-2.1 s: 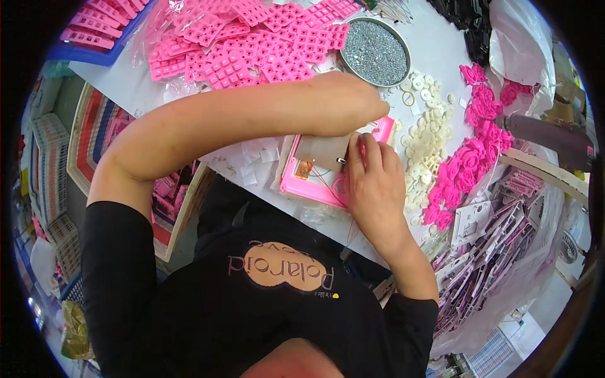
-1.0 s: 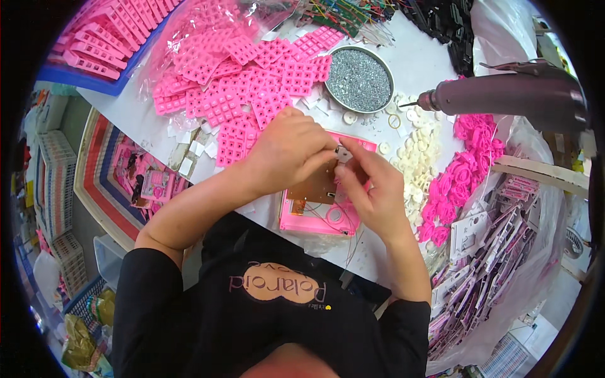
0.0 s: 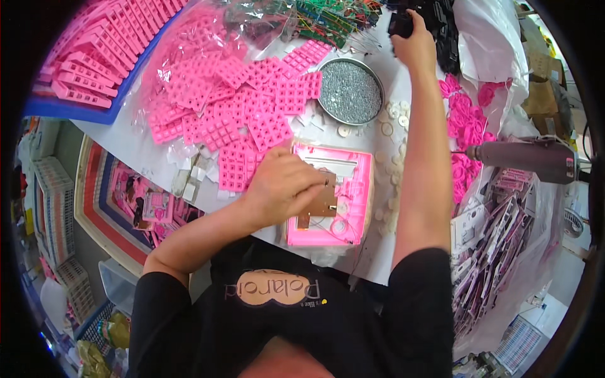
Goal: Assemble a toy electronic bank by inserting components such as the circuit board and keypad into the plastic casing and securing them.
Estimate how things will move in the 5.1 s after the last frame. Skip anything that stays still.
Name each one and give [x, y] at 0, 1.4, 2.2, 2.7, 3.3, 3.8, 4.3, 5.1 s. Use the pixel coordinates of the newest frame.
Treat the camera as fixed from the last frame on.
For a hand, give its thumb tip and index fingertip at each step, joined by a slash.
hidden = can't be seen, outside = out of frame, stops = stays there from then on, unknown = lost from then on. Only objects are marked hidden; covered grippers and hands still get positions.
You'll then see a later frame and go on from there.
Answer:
black plastic motor module: [401, 24] [323, 200] [317, 203] [312, 202] [315, 201] [322, 201] [320, 201] [326, 195]
left hand: [317, 187]/[322, 182] [306, 188]/[313, 181] [310, 191]/[307, 184] [310, 189]/[303, 184] [319, 185]/[308, 184] [316, 190]/[311, 183] [317, 189]/[308, 181] [337, 147]/[324, 142]
right hand: [395, 37]/[410, 17] [338, 212]/[333, 184] [336, 215]/[322, 190] [334, 213]/[327, 191] [336, 214]/[328, 186] [333, 210]/[333, 182] [332, 210]/[330, 187] [445, 202]/[480, 175]

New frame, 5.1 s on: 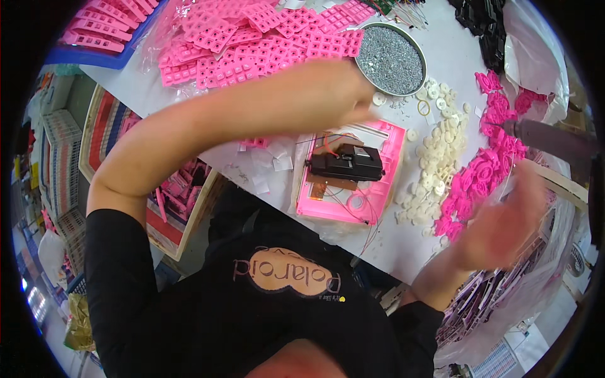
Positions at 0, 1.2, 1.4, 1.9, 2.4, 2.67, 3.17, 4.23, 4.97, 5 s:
black plastic motor module: [345, 164] [358, 164] [356, 164] [344, 163] [338, 163] [334, 163] [351, 155] [347, 129] [359, 130] [359, 130]
gray electric screwdriver: [553, 140] [489, 258] [483, 253] [469, 229] [458, 232] [447, 239] [531, 112] [531, 112] [515, 113] [516, 116]
left hand: [364, 113]/[350, 106] [342, 174]/[350, 170] [341, 173]/[347, 169] [323, 183]/[333, 151] [328, 180]/[336, 153] [327, 181]/[336, 153] [331, 180]/[332, 132] [328, 166]/[343, 124] [384, 62]/[379, 59] [387, 63]/[381, 60]
right hand: [477, 195]/[518, 175] [456, 281]/[486, 229] [433, 279]/[471, 227] [407, 235]/[431, 181] [367, 211]/[396, 177] [336, 218]/[366, 172] [370, 170]/[371, 140] [378, 148]/[367, 116] [499, 111]/[501, 49] [487, 101]/[495, 49]

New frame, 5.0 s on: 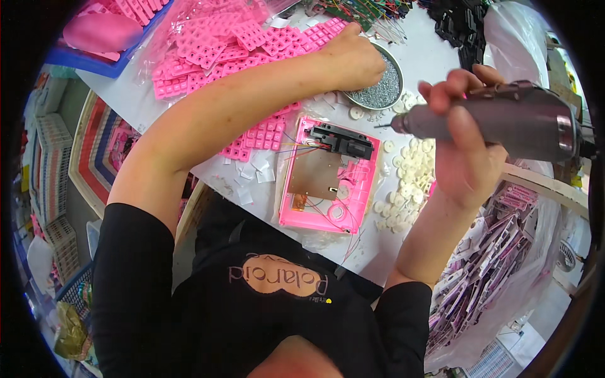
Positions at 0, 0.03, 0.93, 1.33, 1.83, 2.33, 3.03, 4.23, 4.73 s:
pink plastic casing with circuit board: [329, 178] [329, 178] [329, 178] [329, 178] [363, 170] [152, 209] hidden hidden hidden
black plastic motor module: [340, 142] [340, 142] [359, 148] [359, 149] [369, 154] hidden hidden hidden hidden
gray electric screwdriver: [492, 123] [493, 125] [490, 195] [461, 174] [526, 129] stops
magenta wheel knob: hidden hidden hidden hidden hidden [462, 187] [332, 208] [341, 194] [347, 196]
left hand: [370, 80]/[365, 76] [372, 81]/[367, 77] [346, 163]/[351, 144] [337, 160]/[346, 141] [315, 158]/[336, 137] [151, 201]/[153, 172] [319, 212]/[325, 197] unknown
right hand: [471, 120]/[476, 63] [460, 112]/[471, 63] [447, 156]/[473, 137] [383, 129]/[403, 125] [475, 154]/[488, 154] [455, 189]/[466, 175] [348, 211]/[356, 204] [355, 196]/[360, 182] [348, 171]/[338, 124]

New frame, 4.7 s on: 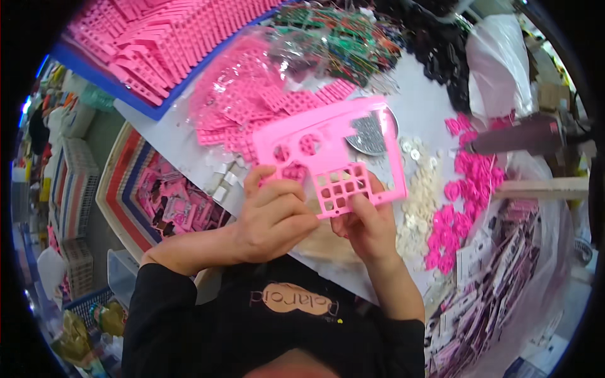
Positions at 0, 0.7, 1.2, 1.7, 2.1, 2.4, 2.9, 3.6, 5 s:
pink plastic casing panel: [329, 156] [276, 182] [307, 183] [361, 193] [331, 170] [309, 166] [347, 170] [328, 198] [329, 189]
Hello Kitty printed faceplate: hidden hidden [530, 269] [358, 235] [330, 216] [345, 172] [318, 204] [302, 206] [319, 199]
left hand: [304, 222]/[309, 220] [258, 185]/[284, 178] [275, 178]/[273, 138] [331, 216]/[348, 206] [310, 199]/[323, 193] [259, 159]/[288, 144] [289, 173]/[286, 156] [311, 194]/[285, 144] [286, 153]/[290, 169]
right hand: [351, 200]/[343, 167] [301, 254]/[297, 229] [525, 277]/[530, 274] [370, 230]/[371, 197] [363, 212]/[365, 179] [376, 192]/[393, 167] [351, 210]/[338, 191] [328, 223]/[322, 204] [332, 249]/[348, 197]

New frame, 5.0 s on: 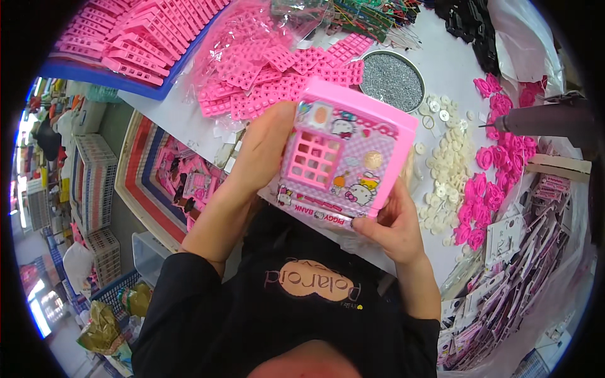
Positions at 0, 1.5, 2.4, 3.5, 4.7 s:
pink plastic casing panel: [348, 153] [370, 180] stops
left hand: [296, 115]/[303, 133] [330, 187]/[359, 180] [356, 199]/[364, 190] [339, 180]/[341, 174] [391, 86]/[385, 83]
right hand: [355, 222]/[372, 161] [389, 197]/[394, 165] [421, 141]/[422, 129] [385, 199]/[389, 191] [435, 182]/[452, 171]

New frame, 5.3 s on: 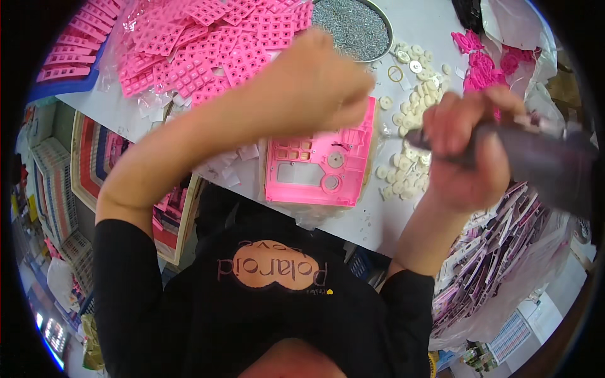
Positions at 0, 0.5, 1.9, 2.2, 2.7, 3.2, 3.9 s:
gray electric screwdriver: [510, 159] [515, 199] [442, 226] [443, 189] [527, 143] [537, 106] [537, 106]
pink keypad: hidden [239, 105] [239, 105] [239, 105] [239, 105] [298, 130] [298, 140]
left hand: [356, 89]/[345, 84] [356, 25]/[349, 22] [321, 187]/[322, 177] [321, 182]/[324, 175] [240, 69]/[242, 61] [268, 116]/[286, 123] [231, 128]/[244, 125]
right hand: [496, 161]/[494, 78] [488, 192]/[503, 116] [351, 194]/[373, 176] [371, 191]/[378, 159] [485, 120]/[528, 102] [308, 166]/[298, 154] [310, 144]/[317, 109]

